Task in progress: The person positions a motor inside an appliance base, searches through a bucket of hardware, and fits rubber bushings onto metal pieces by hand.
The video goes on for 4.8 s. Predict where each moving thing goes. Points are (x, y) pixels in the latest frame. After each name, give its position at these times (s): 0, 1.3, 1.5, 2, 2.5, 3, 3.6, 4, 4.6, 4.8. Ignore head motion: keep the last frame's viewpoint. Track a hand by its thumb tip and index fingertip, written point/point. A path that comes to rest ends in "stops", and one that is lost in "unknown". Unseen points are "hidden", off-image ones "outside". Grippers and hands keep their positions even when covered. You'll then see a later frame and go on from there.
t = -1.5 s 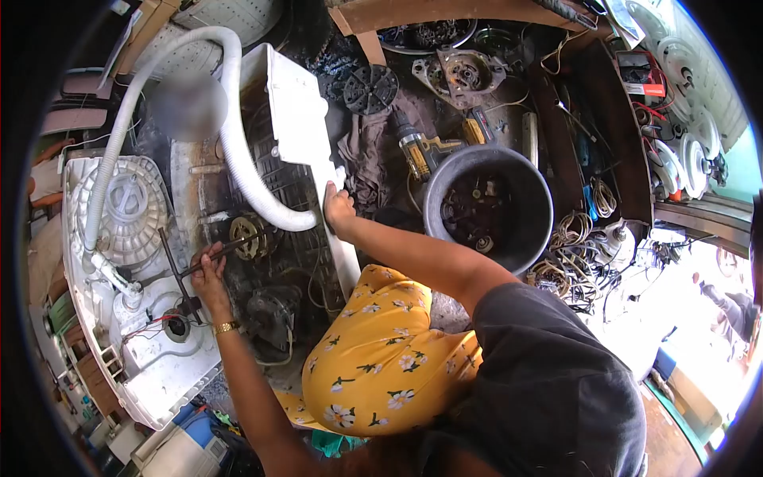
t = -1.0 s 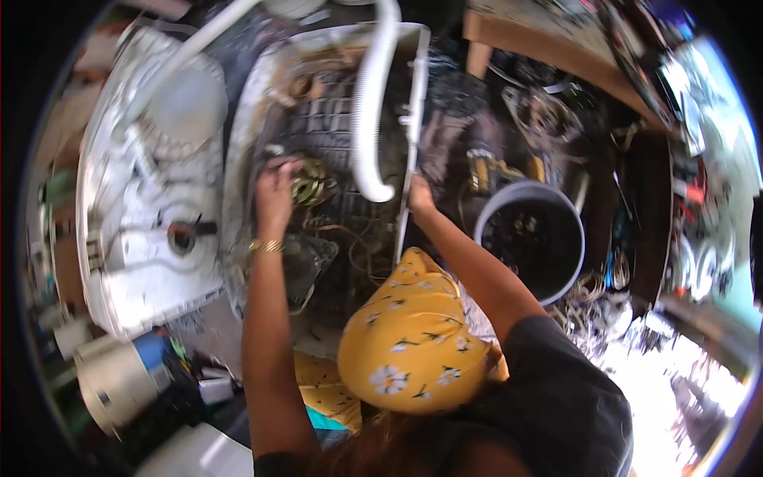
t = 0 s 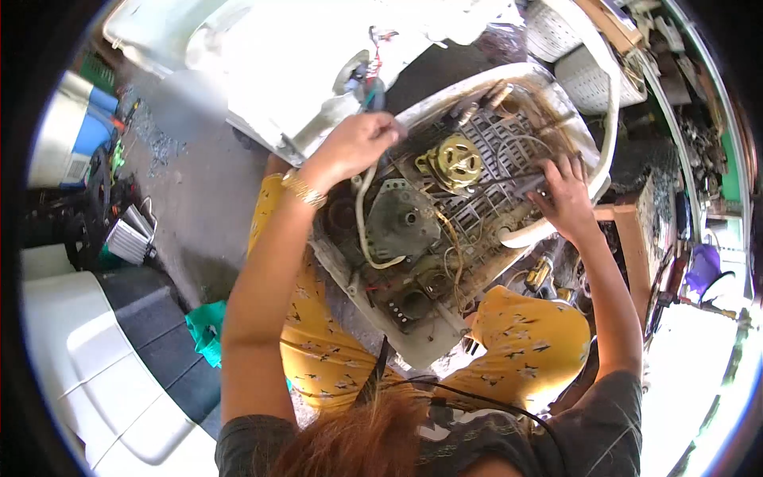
T-handle socket wrench: (531, 181) (534, 168) (541, 172) (517, 176) (504, 136) (465, 119) (454, 132) (464, 137) (496, 167) (496, 163)
left hand: (398, 136)/(396, 134) (337, 168)/(357, 175) (304, 180)/(315, 184) (494, 192)/(492, 169) (506, 185)/(491, 180) (483, 192)/(454, 197) (476, 191)/(461, 191) stops
right hand: (537, 193)/(542, 164) (532, 180)/(533, 146) (546, 176)/(544, 150) (553, 175)/(554, 168) (542, 161)/(541, 141) (539, 164)/(529, 144) (546, 172)/(539, 169) (537, 171)/(531, 165) (553, 188)/(535, 175) (551, 193)/(536, 183)

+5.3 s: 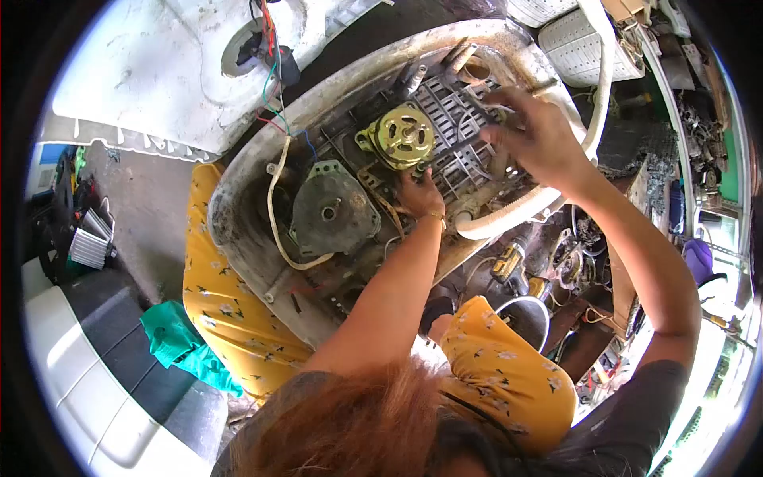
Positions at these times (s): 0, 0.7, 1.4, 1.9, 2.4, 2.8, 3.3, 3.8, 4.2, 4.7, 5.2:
T-handle socket wrench: (472, 138) (476, 132) (504, 124) (505, 132) (506, 133) (497, 131) (502, 152) (475, 129) (491, 145) (485, 148) (501, 156)
left hand: (429, 171)/(412, 167) (429, 171)/(413, 166) (376, 116)/(366, 107) (355, 126)/(354, 118) (351, 135)/(350, 120) (348, 134)/(350, 116) (352, 131)/(353, 121) (406, 136)/(404, 105) (492, 146)/(487, 136) (488, 158)/(480, 150) (521, 170)/(517, 135)
right hand: (485, 131)/(488, 109) (518, 156)/(498, 130) (496, 114)/(507, 100) (508, 104)/(507, 92) (501, 104)/(498, 91) (489, 99)/(487, 80) (530, 151)/(501, 134) (465, 119)/(485, 115) (519, 174)/(495, 150) (514, 196)/(500, 161) (507, 116)/(515, 98)

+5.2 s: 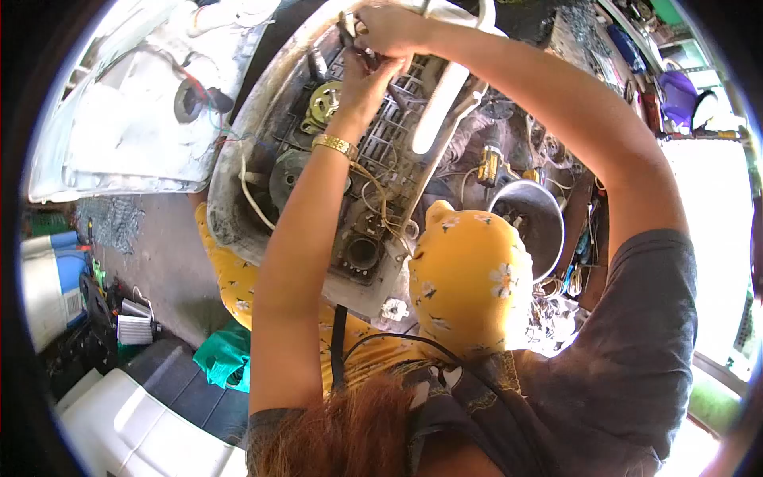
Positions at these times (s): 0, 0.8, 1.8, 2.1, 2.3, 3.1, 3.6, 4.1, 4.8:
T-handle socket wrench: (374, 64) (336, 85) hidden hidden hidden hidden hidden hidden hidden
left hand: (394, 62)/(379, 44) (315, 42)/(325, 40) (328, 241)/(320, 224) (329, 271)/(319, 256) (334, 271)/(323, 257) (341, 270)/(331, 258) stops
right hand: (353, 37)/(359, 24) (547, 56)/(552, 26) (506, 228)/(504, 217) (509, 236)/(502, 223) (516, 238)/(512, 232) (499, 226)/(498, 222) (498, 224)/(498, 218) (530, 220)/(522, 219) (521, 217)/(521, 214)

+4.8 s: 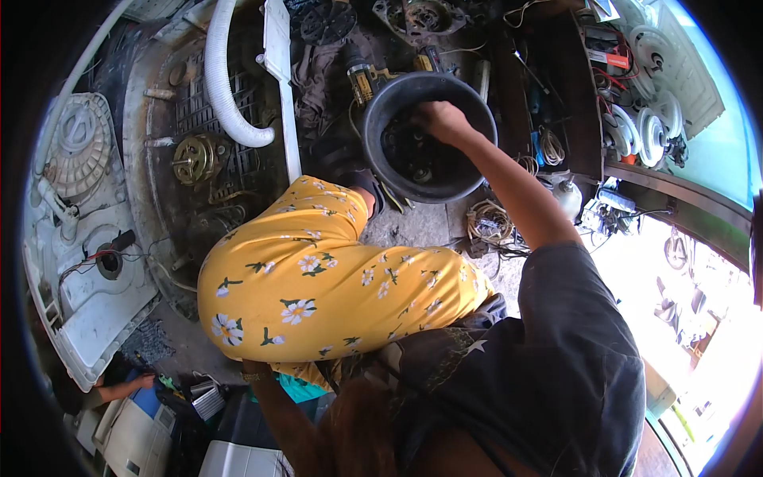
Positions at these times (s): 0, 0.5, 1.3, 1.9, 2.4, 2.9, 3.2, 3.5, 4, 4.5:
black rubber bushing with metal insert: hidden hidden hidden hidden hidden hidden (447, 180) (486, 246) (490, 271) (481, 275)
left hand: (251, 305)/(244, 298) (250, 307)/(244, 299) (253, 307)/(246, 299) (258, 306)/(251, 298) (254, 306)/(248, 296) (222, 341)/(211, 329) (312, 329)/(280, 308) (470, 271)/(477, 240) (470, 288)/(471, 266) (461, 284)/(461, 265)
right hand: (418, 120)/(421, 115) (405, 123)/(410, 116) (418, 116)/(418, 95) (418, 100)/(415, 88) (432, 127)/(429, 120) (423, 142)/(420, 135) (465, 184)/(455, 167) (509, 247)/(491, 221) (514, 281)/(505, 250) (499, 296)/(494, 265)

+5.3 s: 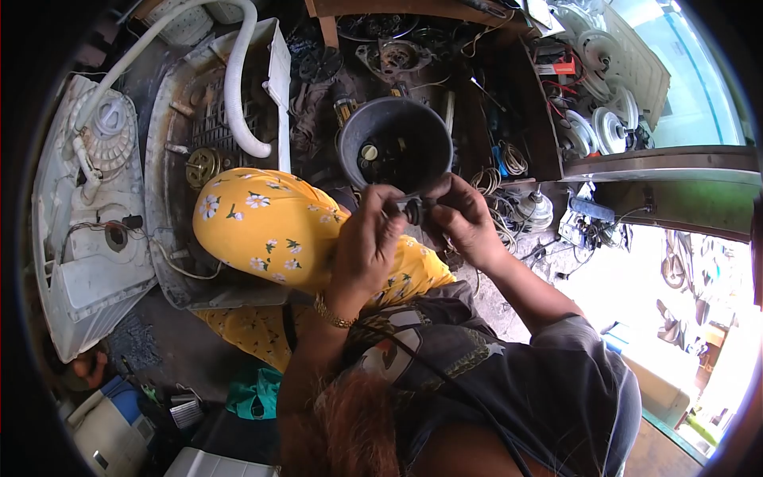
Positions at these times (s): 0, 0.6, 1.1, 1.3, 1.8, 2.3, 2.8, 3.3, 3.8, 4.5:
black rubber bushing with metal insert: (412, 210) (441, 231) (446, 219) (443, 216) (445, 226) (450, 220) (453, 185) (312, 151) hidden hidden
left hand: (404, 212)/(397, 203) (437, 220)/(430, 223) (444, 224)/(434, 216) (441, 223)/(433, 214) (440, 211)/(432, 220) (445, 211)/(440, 212) (456, 204)/(449, 171) (321, 161)/(309, 135) (159, 215)/(152, 201) (325, 134)/(328, 138)
right hand: (433, 213)/(431, 200) (459, 222)/(452, 218) (462, 210)/(454, 208) (463, 209)/(456, 207) (458, 223)/(455, 215) (464, 216)/(455, 211) (472, 181)/(459, 179) (409, 172)/(412, 160) (386, 160)/(383, 140) (393, 166)/(409, 153)

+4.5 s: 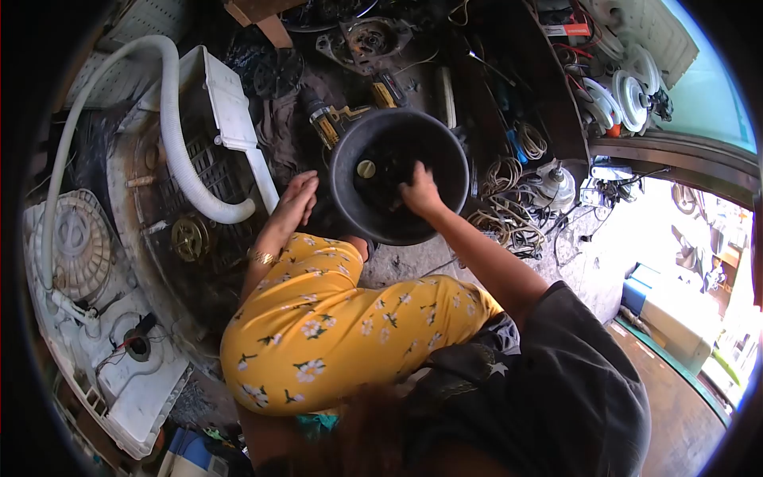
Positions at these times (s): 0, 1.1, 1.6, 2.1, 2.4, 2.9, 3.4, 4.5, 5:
left hand: (314, 181)/(318, 178) (341, 206)/(336, 195) (349, 211)/(342, 201) (351, 211)/(346, 204) (350, 211)/(342, 200) (351, 210)/(345, 202) (351, 210)/(342, 207) (351, 210)/(344, 208) (355, 209)/(346, 201)
right hand: (401, 185)/(415, 162) (390, 153)/(387, 150) (410, 224)/(403, 218) (409, 230)/(403, 223) (406, 224)/(398, 219) (406, 222)/(398, 216) (412, 159)/(410, 158) (414, 166)/(416, 167) (414, 159)/(415, 157)

